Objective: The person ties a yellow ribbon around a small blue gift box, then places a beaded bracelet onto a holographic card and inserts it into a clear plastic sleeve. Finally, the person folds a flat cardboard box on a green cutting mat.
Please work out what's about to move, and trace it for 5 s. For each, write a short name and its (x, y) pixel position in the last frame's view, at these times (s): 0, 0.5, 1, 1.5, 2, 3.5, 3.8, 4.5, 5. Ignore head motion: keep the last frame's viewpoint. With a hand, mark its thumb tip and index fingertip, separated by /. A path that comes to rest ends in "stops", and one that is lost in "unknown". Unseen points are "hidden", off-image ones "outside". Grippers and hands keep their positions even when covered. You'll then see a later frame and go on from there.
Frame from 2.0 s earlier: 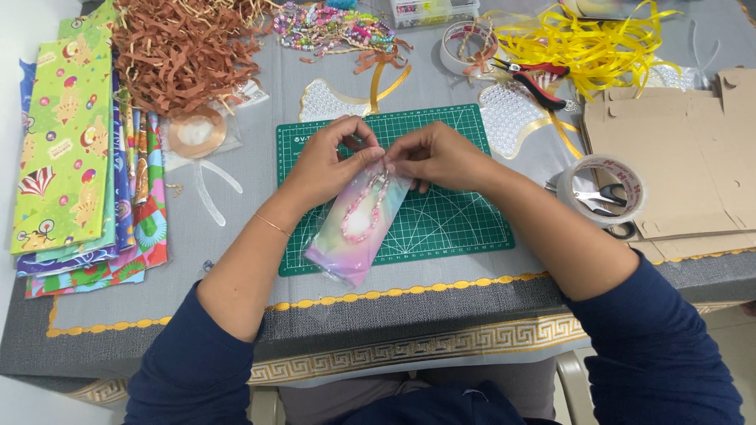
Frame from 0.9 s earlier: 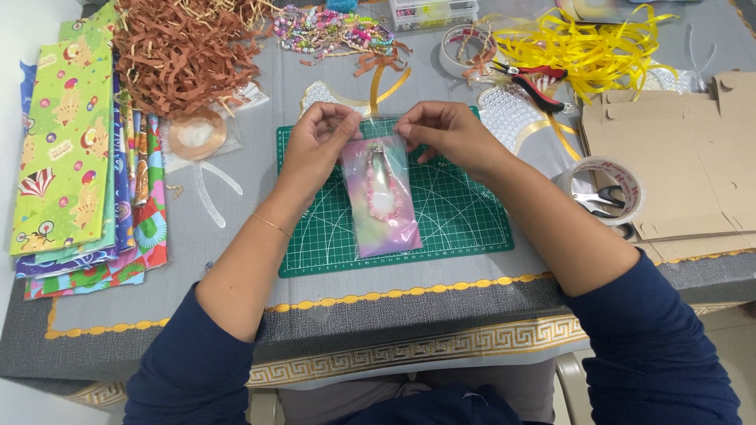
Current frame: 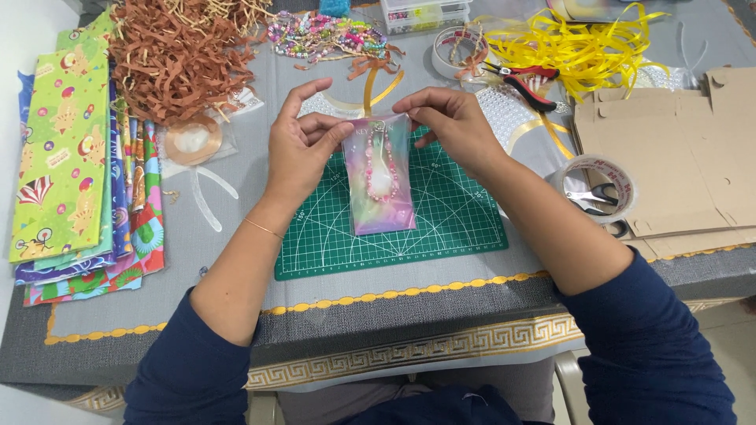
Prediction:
pink bracelet on holographic card in clear sleeve: (379, 175) (372, 179) (384, 186) (376, 194) (374, 196) (378, 193) (378, 195) (369, 169) (363, 152)
left hand: (353, 125)/(331, 84) (347, 115)/(342, 123) (389, 229)/(370, 147) (372, 252)/(362, 150) (377, 253)/(353, 154) (368, 236)/(353, 152) (367, 233)/(354, 143) (394, 216)/(402, 167) (385, 189)/(391, 141)
right hand: (409, 110)/(395, 110) (403, 123)/(399, 121) (393, 127)/(391, 121) (389, 185)/(381, 142) (402, 250)/(385, 147) (353, 118)/(357, 122) (231, 63)/(223, 33) (627, 153)/(620, 139) (651, 282)/(661, 235)

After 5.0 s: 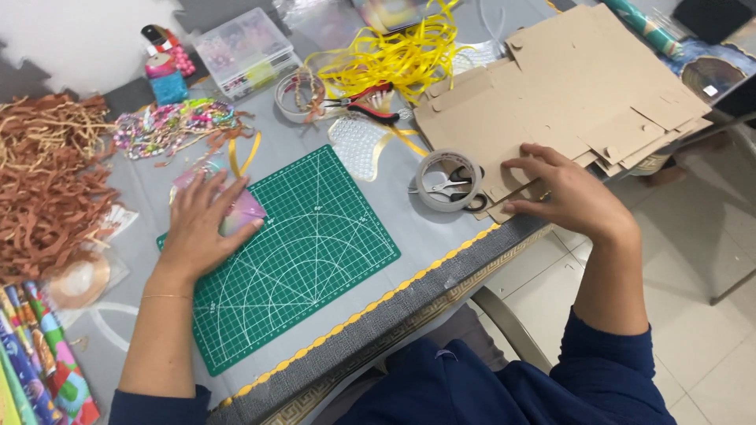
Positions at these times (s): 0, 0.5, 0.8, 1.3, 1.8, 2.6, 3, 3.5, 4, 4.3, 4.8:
pink bracelet on holographic card in clear sleeve: (222, 198) (217, 189) (218, 188) (219, 186) (210, 183) stops
brown cardboard box blank: (561, 97) (561, 97) (561, 97) (561, 97) (561, 97) (561, 97) (562, 105) (561, 104) (564, 107) (580, 51) (285, 256)
clear tape roll with red-printed core: (449, 182) (449, 182) (448, 191) (403, 199) stops
black-handled scissors: (455, 190) (455, 190) (453, 200) (415, 211) stops
left hand: (259, 224)/(248, 177) (249, 217)/(221, 160) (250, 213)/(214, 157) (251, 212)/(215, 157) (252, 210)/(214, 157) (251, 210)/(214, 157) (252, 209)/(214, 157) (253, 209)/(215, 157) (252, 209)/(215, 158) (243, 205)/(205, 155) (229, 337)/(213, 299)
right hand: (506, 211)/(503, 167) (533, 179)/(520, 175) (462, 192)/(471, 164) (466, 184)/(481, 162) (457, 187)/(473, 166) (466, 188)/(475, 172) (468, 187)/(477, 177) (459, 189)/(464, 163) (480, 174)/(476, 171) (609, 103)/(580, 76) outside

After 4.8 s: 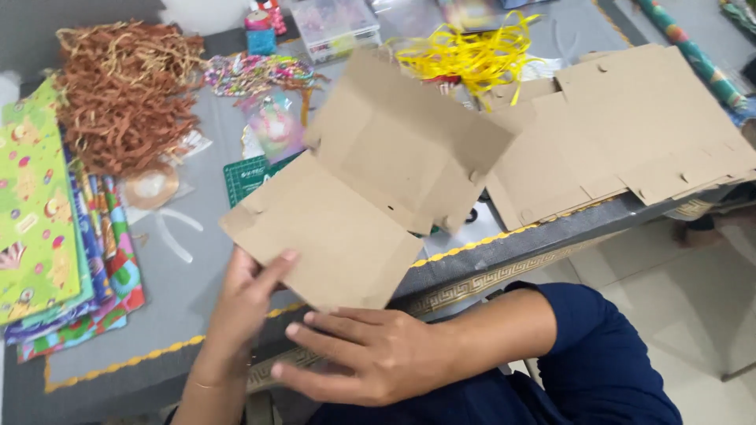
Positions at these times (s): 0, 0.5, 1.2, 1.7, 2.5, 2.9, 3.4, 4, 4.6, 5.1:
brown cardboard box blank: (364, 183) (279, 218) (240, 217) (268, 187) (288, 178) (287, 176) (287, 216) (300, 220) (292, 226) (283, 247)
left hand: (286, 254)/(274, 222) (158, 243)/(142, 246) (182, 98)/(192, 86) unknown
right hand: (314, 383)/(290, 357) (441, 237)/(411, 209) (376, 280)/(361, 252) (376, 258)/(366, 253) (340, 279)/(331, 239) (379, 250)/(370, 209) (398, 228)/(382, 217) (322, 253)/(306, 237) (354, 242)/(357, 210) (361, 228)/(357, 198)

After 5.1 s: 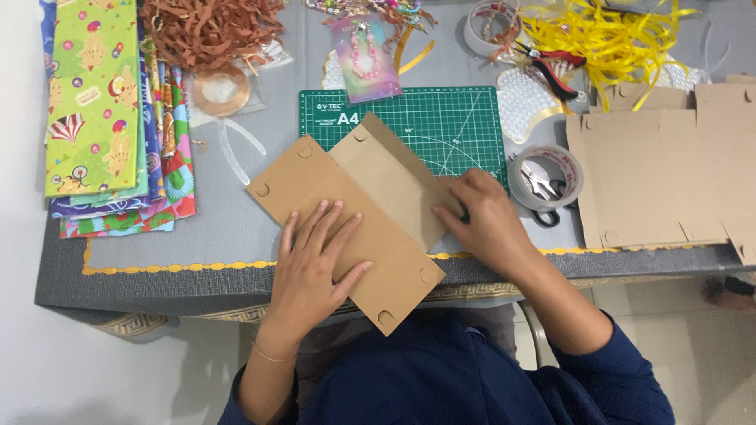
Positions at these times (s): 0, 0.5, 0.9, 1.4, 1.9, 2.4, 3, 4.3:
brown cardboard box blank: (360, 213) (358, 220) (351, 224) (359, 193) (311, 180) (368, 164) (383, 170) (409, 143)
clear tape roll with red-printed core: (545, 178) (545, 178) (545, 178) (545, 178) (545, 178) (575, 177) (662, 139) (662, 139)
left hand: (372, 264)/(360, 218) (374, 266)/(364, 216) (368, 265)/(360, 212) (304, 222)/(291, 171) (329, 255)/(322, 239) (484, 240)/(478, 243) (507, 266)/(519, 260) (470, 237)/(448, 262)
right hand: (436, 210)/(440, 176) (369, 171)/(367, 143) (424, 230)/(423, 207) (419, 119)/(427, 123) (386, 125)/(388, 99) (550, 196)/(544, 181) (569, 171)/(574, 141) (553, 201)/(553, 206)

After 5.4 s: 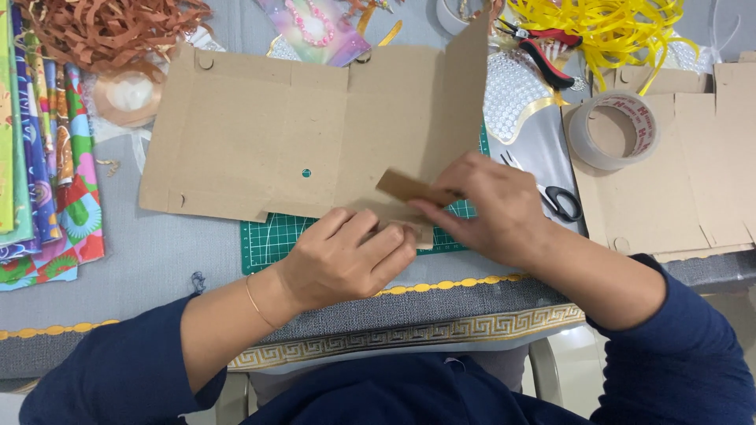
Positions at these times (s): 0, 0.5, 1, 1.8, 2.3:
right hand: (415, 201)/(439, 188) (425, 212)/(415, 203) (420, 212)/(412, 210) (418, 217)/(411, 215) (410, 245)/(412, 220)

